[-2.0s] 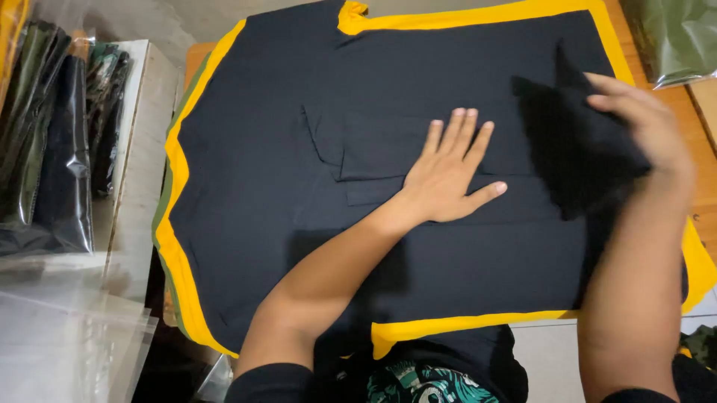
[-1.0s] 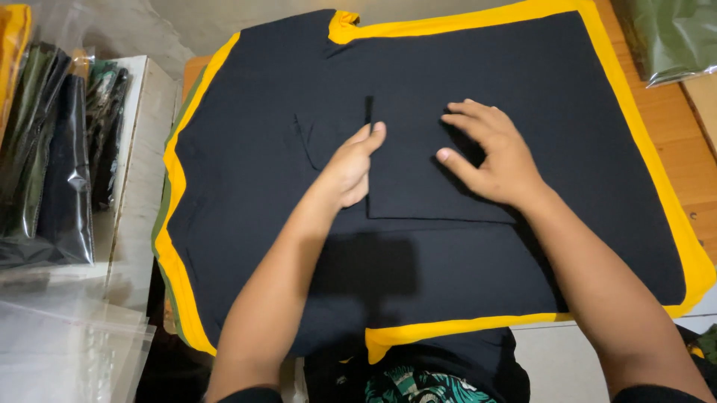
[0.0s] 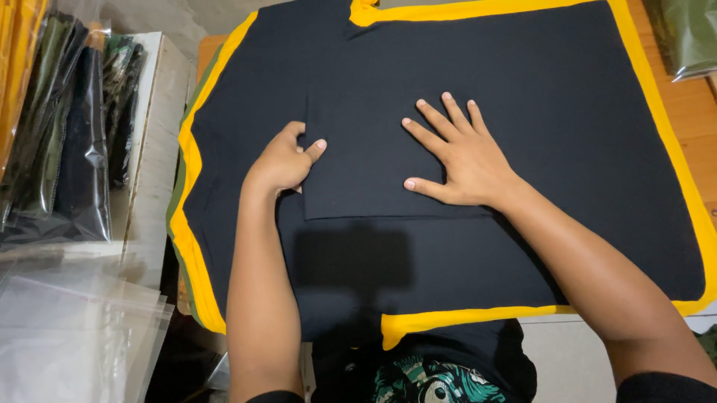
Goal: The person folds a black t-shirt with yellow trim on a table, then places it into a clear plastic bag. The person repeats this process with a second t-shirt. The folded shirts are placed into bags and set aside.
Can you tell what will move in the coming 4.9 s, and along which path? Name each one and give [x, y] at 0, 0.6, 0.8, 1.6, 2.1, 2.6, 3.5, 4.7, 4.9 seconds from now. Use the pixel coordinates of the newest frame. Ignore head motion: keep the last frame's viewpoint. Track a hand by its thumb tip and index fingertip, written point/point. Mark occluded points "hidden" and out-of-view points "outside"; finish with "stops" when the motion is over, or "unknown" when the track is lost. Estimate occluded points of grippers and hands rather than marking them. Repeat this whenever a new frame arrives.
folded black t-shirt: [392, 157] [398, 158] [399, 157] [399, 159] [395, 155] [389, 154] [398, 157] [591, 223] [674, 212]
left hand: [318, 145]/[310, 135] [417, 159]/[384, 108] [408, 148]/[367, 103] [373, 210]/[327, 152] [392, 140]/[384, 106] [343, 128]/[323, 98] [390, 237]/[387, 176] [461, 263]/[513, 207] [539, 251]/[569, 211]
right hand: [405, 187]/[404, 123] [408, 183]/[414, 112] [409, 164]/[423, 99] [435, 221]/[450, 131] [387, 187]/[387, 111] [391, 173]/[407, 104] [467, 157]/[455, 138] outside/[678, 226] outside

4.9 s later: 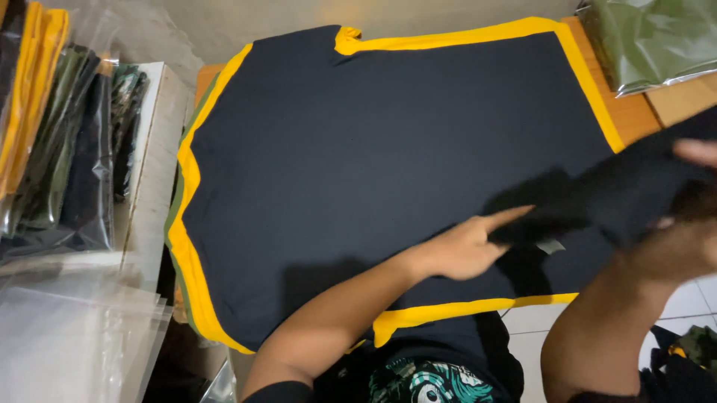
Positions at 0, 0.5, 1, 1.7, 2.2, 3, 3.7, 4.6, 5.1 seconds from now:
folded black t-shirt: [616, 196] [504, 172] [501, 163] [486, 167] [490, 164] [493, 169] [497, 162] stops
left hand: [512, 241]/[536, 205] [472, 196]/[475, 210] [457, 197]/[446, 211] [435, 143]/[423, 174] [495, 118]/[490, 92] [455, 157]/[430, 131] [431, 305]/[410, 257] [142, 385]/[78, 380] outside/[93, 399]
right hand: outside/[686, 146] [500, 70]/[493, 96] [547, 89]/[551, 78] [528, 81]/[533, 87] [510, 104]/[512, 81] [547, 171]/[558, 149] [543, 255]/[580, 218] stops

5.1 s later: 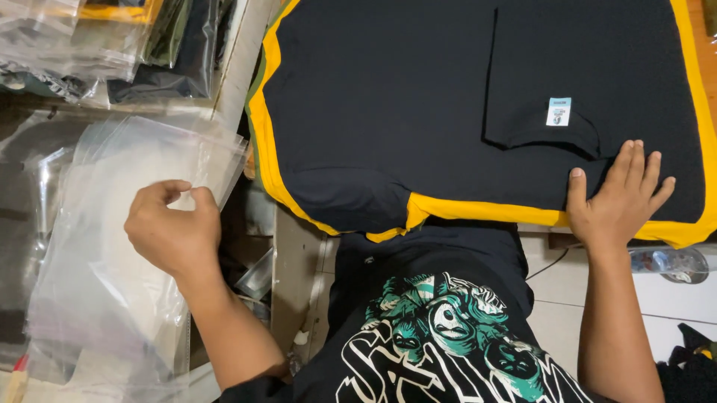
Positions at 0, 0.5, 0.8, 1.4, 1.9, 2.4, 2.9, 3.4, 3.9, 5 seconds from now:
folded black t-shirt: [557, 74] [557, 74] [557, 74] [557, 74] [557, 76] [556, 79] [504, 39] [490, 65] [492, 63] [541, 49]
clear plastic bag: [134, 241] [284, 154] [348, 111] [398, 56] [395, 57] [395, 57] [395, 57] [395, 57] [395, 57] [403, 56]
left hand: [190, 196]/[186, 189] [347, 144]/[357, 148] [445, 72]/[441, 73] [508, 31]/[503, 11] [532, 55]/[496, 40] [526, 57]/[501, 33] [471, 33]/outside [493, 56]/[486, 3] [487, 31]/[499, 7] [374, 73]/[393, 59]
right hand: [580, 170]/[630, 141] [579, 170]/[629, 142] [575, 171]/[625, 141] [576, 168]/[624, 139] [610, 77]/[637, 75] [614, 58]/[621, 66] [543, 17]/outside [499, 34]/[497, 6] [500, 67]/[497, 20] [573, 42]/[558, 4]

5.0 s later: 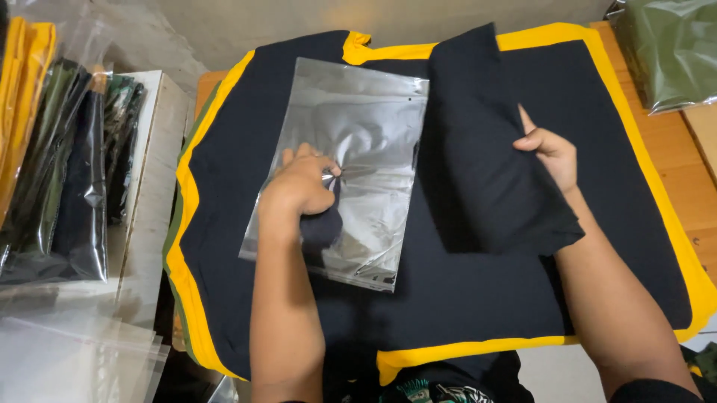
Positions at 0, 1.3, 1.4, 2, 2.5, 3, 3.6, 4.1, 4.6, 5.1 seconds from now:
folded black t-shirt: [493, 151] [467, 176] [467, 178] [463, 193] [455, 183] [464, 159] [510, 127] [530, 124] [534, 142] [502, 161]
clear plastic bag: [345, 171] [340, 93] [345, 92] [366, 66] [394, 86] [454, 83] [520, 134] [543, 137] [529, 137] [514, 151]
left hand: [315, 199]/[334, 173] [372, 132]/[373, 131] [364, 121]/[368, 120] [427, 136]/[422, 124] [423, 141]/[427, 115] [431, 130]/[349, 122] [525, 222]/[442, 142] [514, 215]/[447, 159] [453, 161]/[435, 138] [413, 138]/[398, 126]
right hand: [525, 145]/[500, 101] [495, 172]/[457, 120] [490, 177]/[450, 126] [472, 179]/[437, 130] [467, 176]/[440, 127] [485, 161]/[471, 109] [524, 122]/[515, 117] [557, 123]/[554, 103] [553, 146]/[541, 104] [499, 170]/[493, 108]

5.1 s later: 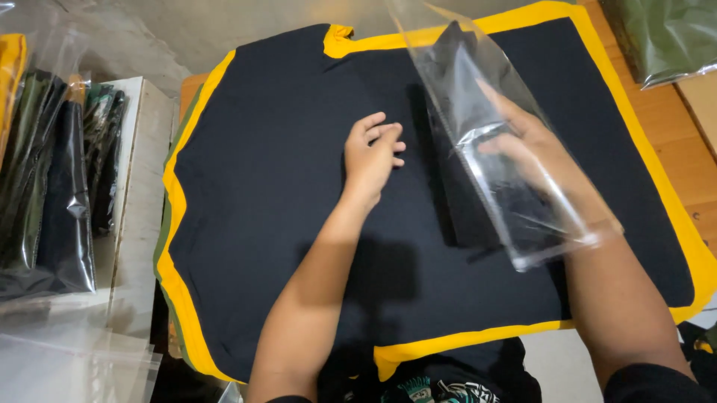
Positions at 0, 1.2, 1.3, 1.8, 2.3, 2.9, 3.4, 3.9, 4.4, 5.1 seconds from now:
folded black t-shirt: [487, 146] [447, 156] [448, 156] [447, 163] [454, 163] [446, 162] [445, 164] [442, 152] [439, 151] [437, 141]
clear plastic bag: [499, 134] [447, 148] [447, 148] [445, 149] [446, 151] [440, 153] [442, 154] [437, 149] [436, 151] [436, 145]
left hand: [397, 127]/[383, 117] [375, 143]/[384, 148] [371, 143]/[376, 151] [367, 152]/[373, 155] [368, 148]/[373, 155] [368, 145]/[373, 154] [370, 147]/[374, 157] [373, 149]/[368, 163] [396, 218]/[388, 224] [388, 240]/[390, 244]
right hand: [484, 154]/[474, 91] [438, 177]/[450, 141] [439, 173]/[452, 140] [396, 198]/[409, 145] [399, 203]/[401, 151] [408, 132]/[440, 87] [394, 199]/[416, 157] [398, 171]/[407, 135] [434, 236]/[453, 180] [416, 204]/[421, 163]

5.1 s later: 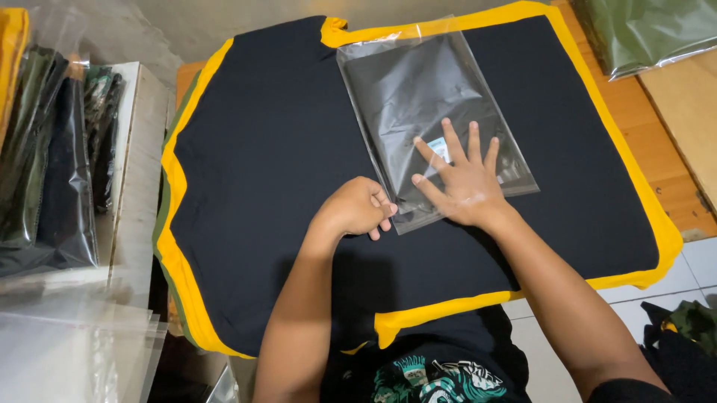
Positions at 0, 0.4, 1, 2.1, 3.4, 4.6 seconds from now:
clear plastic bag: [431, 123] [428, 122] [429, 123] [434, 122] [428, 124] [447, 140]
left hand: [389, 212]/[390, 216] [390, 212]/[390, 217] [391, 211]/[390, 216] [405, 196]/[398, 215] [394, 207]/[395, 216] [392, 153]/[390, 151]
right hand: [413, 179]/[416, 143] [408, 161]/[409, 126] [408, 165]/[412, 126] [398, 59]/[430, 29] [436, 133]/[457, 95] [419, 259]/[433, 209]

